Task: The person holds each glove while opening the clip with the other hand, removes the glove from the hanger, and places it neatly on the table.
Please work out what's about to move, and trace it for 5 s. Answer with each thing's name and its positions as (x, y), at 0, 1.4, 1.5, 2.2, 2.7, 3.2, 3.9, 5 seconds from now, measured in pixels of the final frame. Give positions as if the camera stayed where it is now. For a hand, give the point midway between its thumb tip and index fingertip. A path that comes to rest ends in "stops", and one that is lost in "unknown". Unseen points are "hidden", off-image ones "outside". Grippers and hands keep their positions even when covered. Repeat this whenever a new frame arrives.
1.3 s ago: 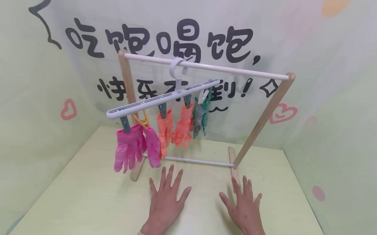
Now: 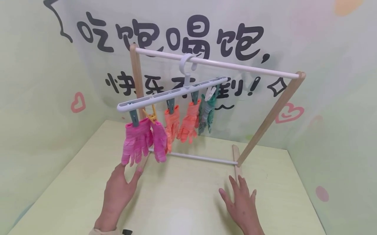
pink knit glove: (137, 140) (139, 140) (139, 141) (142, 146) (141, 147) (140, 149) (142, 155) (145, 162)
left hand: (129, 163) (132, 136) (132, 137) (136, 142) (135, 143) (134, 146) (136, 150) (140, 155)
right hand: (220, 182) (219, 183) (218, 182) (196, 169) (169, 161) (149, 146) (138, 132) (136, 132)

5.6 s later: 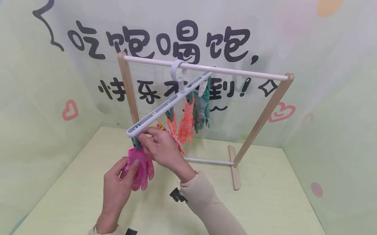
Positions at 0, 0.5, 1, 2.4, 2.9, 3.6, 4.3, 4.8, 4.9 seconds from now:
pink knit glove: (140, 166) (135, 169) (117, 170) (111, 177) (113, 172) (104, 169) (99, 167) (96, 166) (95, 166)
left hand: (134, 161) (128, 162) (109, 163) (97, 167) (108, 174) (105, 172) (99, 170) stops
right hand: (131, 136) (134, 133) (130, 133) (173, 146) (200, 144) (241, 148) (236, 148) stops

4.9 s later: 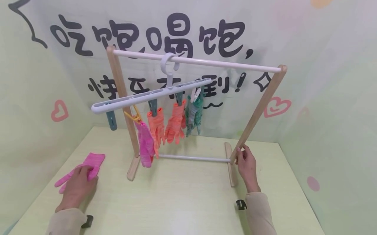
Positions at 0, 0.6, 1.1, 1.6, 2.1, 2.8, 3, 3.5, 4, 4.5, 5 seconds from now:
pink knit glove: (87, 168) (85, 168) (83, 169) (83, 168) (83, 169) (78, 177) stops
pink knit glove: (145, 144) (145, 144) (145, 144) (145, 144) (145, 144) (145, 144) (145, 144) (145, 147) (145, 151) (145, 153) (147, 155)
left hand: (89, 170) (89, 170) (87, 170) (88, 171) (88, 171) (119, 147) (128, 140) (131, 132) (134, 140) (134, 142) (136, 144)

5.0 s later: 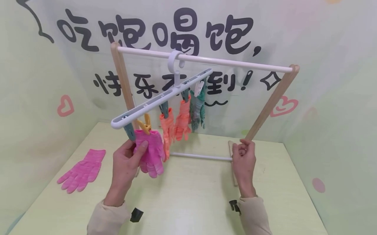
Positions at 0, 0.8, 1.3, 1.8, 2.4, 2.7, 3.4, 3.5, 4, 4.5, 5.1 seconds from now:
pink knit glove: (151, 152) (152, 155) (153, 157) (153, 159) (140, 162) (128, 163) (120, 174) (121, 175) (122, 175) (124, 172) (123, 170)
left hand: (140, 140) (143, 143) (144, 145) (145, 150) (133, 153) (121, 154) (114, 162) (113, 163) (112, 165) (121, 172) (120, 173)
right hand: (231, 142) (159, 138) (145, 134) (143, 131) (144, 130) (145, 131) (152, 132) (155, 132) (175, 134) (204, 136) (228, 139)

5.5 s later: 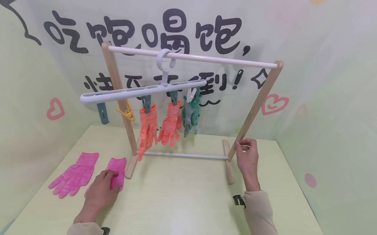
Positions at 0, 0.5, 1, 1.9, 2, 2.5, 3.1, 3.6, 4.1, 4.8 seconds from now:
pink knit glove: (116, 172) (116, 172) (117, 173) (105, 182) stops
orange knit glove: (148, 129) (148, 129) (148, 129) (148, 129) (149, 128) (149, 126) (152, 134) (153, 136) stops
left hand: (115, 179) (115, 179) (115, 179) (132, 137) (137, 133) (145, 125) (150, 132) (151, 134) stops
right hand: (233, 141) (233, 140) (231, 141) (231, 141) (231, 141) (231, 141) (231, 141) (231, 142) (233, 144) (176, 139)

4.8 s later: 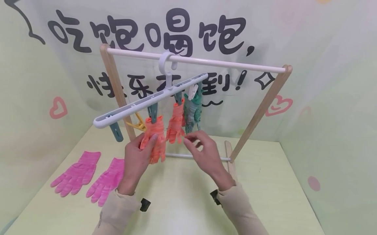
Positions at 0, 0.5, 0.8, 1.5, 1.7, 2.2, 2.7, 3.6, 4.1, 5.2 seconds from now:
orange knit glove: (154, 139) (157, 142) (158, 142) (161, 145) (160, 148) (155, 163) (153, 173) (154, 186) (154, 189) (154, 190)
left hand: (152, 137) (155, 137) (156, 137) (157, 142) (156, 149) (149, 164) (148, 172) (152, 172) (148, 173) (144, 177)
right hand: (179, 140) (161, 118) (156, 113) (151, 115) (153, 114) (152, 115) (151, 116) (183, 133) (208, 137) (237, 142)

